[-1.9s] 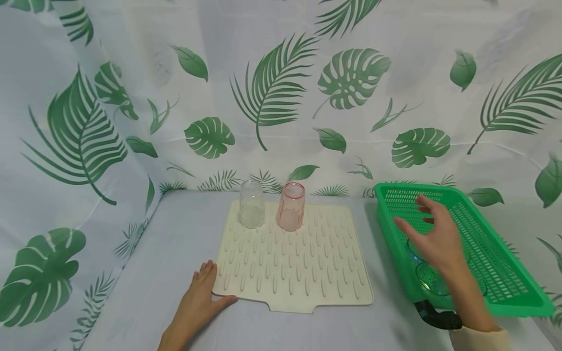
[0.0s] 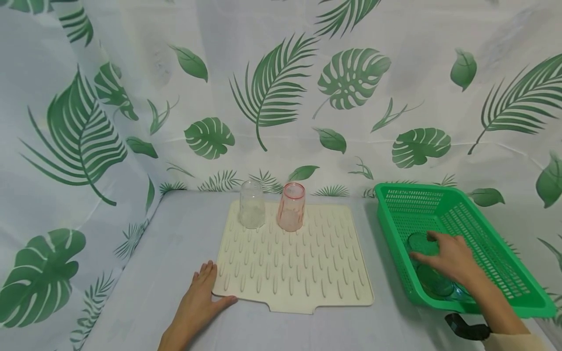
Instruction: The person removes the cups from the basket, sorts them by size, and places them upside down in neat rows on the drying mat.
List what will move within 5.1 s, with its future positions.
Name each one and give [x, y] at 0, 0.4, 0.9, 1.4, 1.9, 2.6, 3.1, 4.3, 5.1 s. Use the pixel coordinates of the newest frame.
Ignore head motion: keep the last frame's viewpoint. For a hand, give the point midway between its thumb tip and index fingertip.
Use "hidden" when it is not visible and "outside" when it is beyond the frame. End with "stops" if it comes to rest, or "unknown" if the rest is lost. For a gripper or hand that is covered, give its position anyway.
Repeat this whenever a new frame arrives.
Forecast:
blue transparent cup: [421, 249] [428, 240] [423, 228] [377, 232] [348, 242] [310, 261] [299, 271] [290, 267] [294, 260]
right hand: [427, 243] [439, 229] [435, 218] [390, 225] [357, 236] [321, 258] [312, 270] [297, 277] [314, 252]

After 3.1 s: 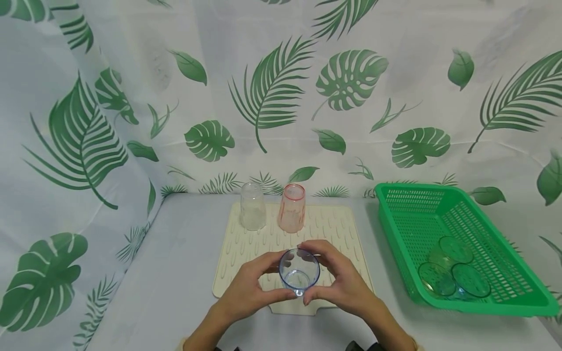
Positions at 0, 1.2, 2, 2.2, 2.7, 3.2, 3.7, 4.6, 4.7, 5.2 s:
blue transparent cup: [299, 272] [291, 268] [294, 261] [294, 257] [290, 244] [279, 234] [263, 235] [250, 235] stops
left hand: [303, 271] [299, 265] [292, 271] [289, 273] [263, 274] [242, 278] [239, 282] unknown
right hand: [312, 271] [297, 278] [314, 253] [314, 247] [310, 232] [294, 226] [274, 226] [259, 227] stops

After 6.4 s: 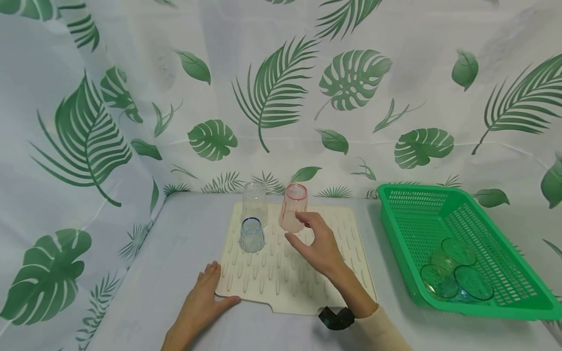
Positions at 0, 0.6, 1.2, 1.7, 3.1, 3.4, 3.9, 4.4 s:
right hand: [301, 225] [339, 219] [397, 224] [445, 232] [474, 273] [477, 276] [477, 284] [489, 272]

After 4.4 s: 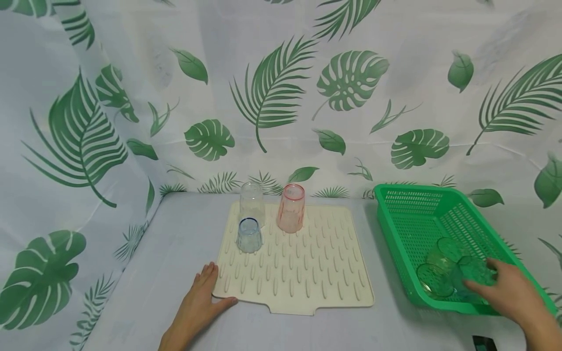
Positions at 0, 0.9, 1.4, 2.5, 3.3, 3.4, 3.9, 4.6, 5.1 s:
blue transparent cup: [472, 277] [439, 250] [405, 250] [336, 254] [316, 265] [313, 266] [306, 273] [303, 276] [298, 270]
right hand: [484, 271] [452, 240] [416, 242] [344, 249] [324, 259] [322, 261] [318, 270] [317, 274] [303, 286]

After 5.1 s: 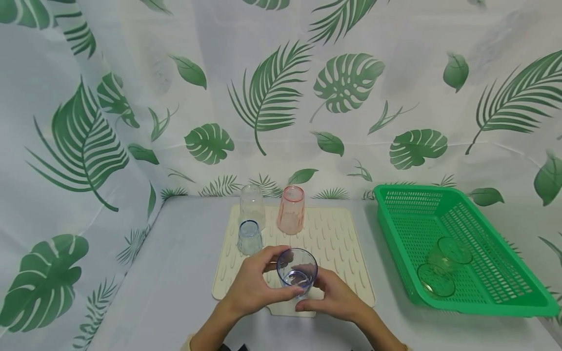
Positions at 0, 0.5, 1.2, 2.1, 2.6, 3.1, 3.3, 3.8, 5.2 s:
blue transparent cup: [297, 271] [296, 266] [302, 264] [304, 242] [299, 237] [292, 239] stops
left hand: [305, 268] [299, 265] [300, 274] [271, 274] [252, 281] [245, 283] stops
right hand: [303, 287] [315, 273] [321, 257] [316, 233] [310, 229] [303, 230] [301, 231] [301, 232] [340, 226]

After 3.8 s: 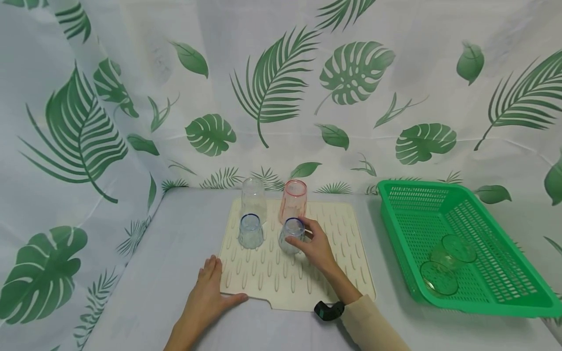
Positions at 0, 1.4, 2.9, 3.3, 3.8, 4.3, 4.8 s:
right hand: [303, 227] [343, 223] [438, 248] [441, 260] [438, 269] [439, 269] [442, 271]

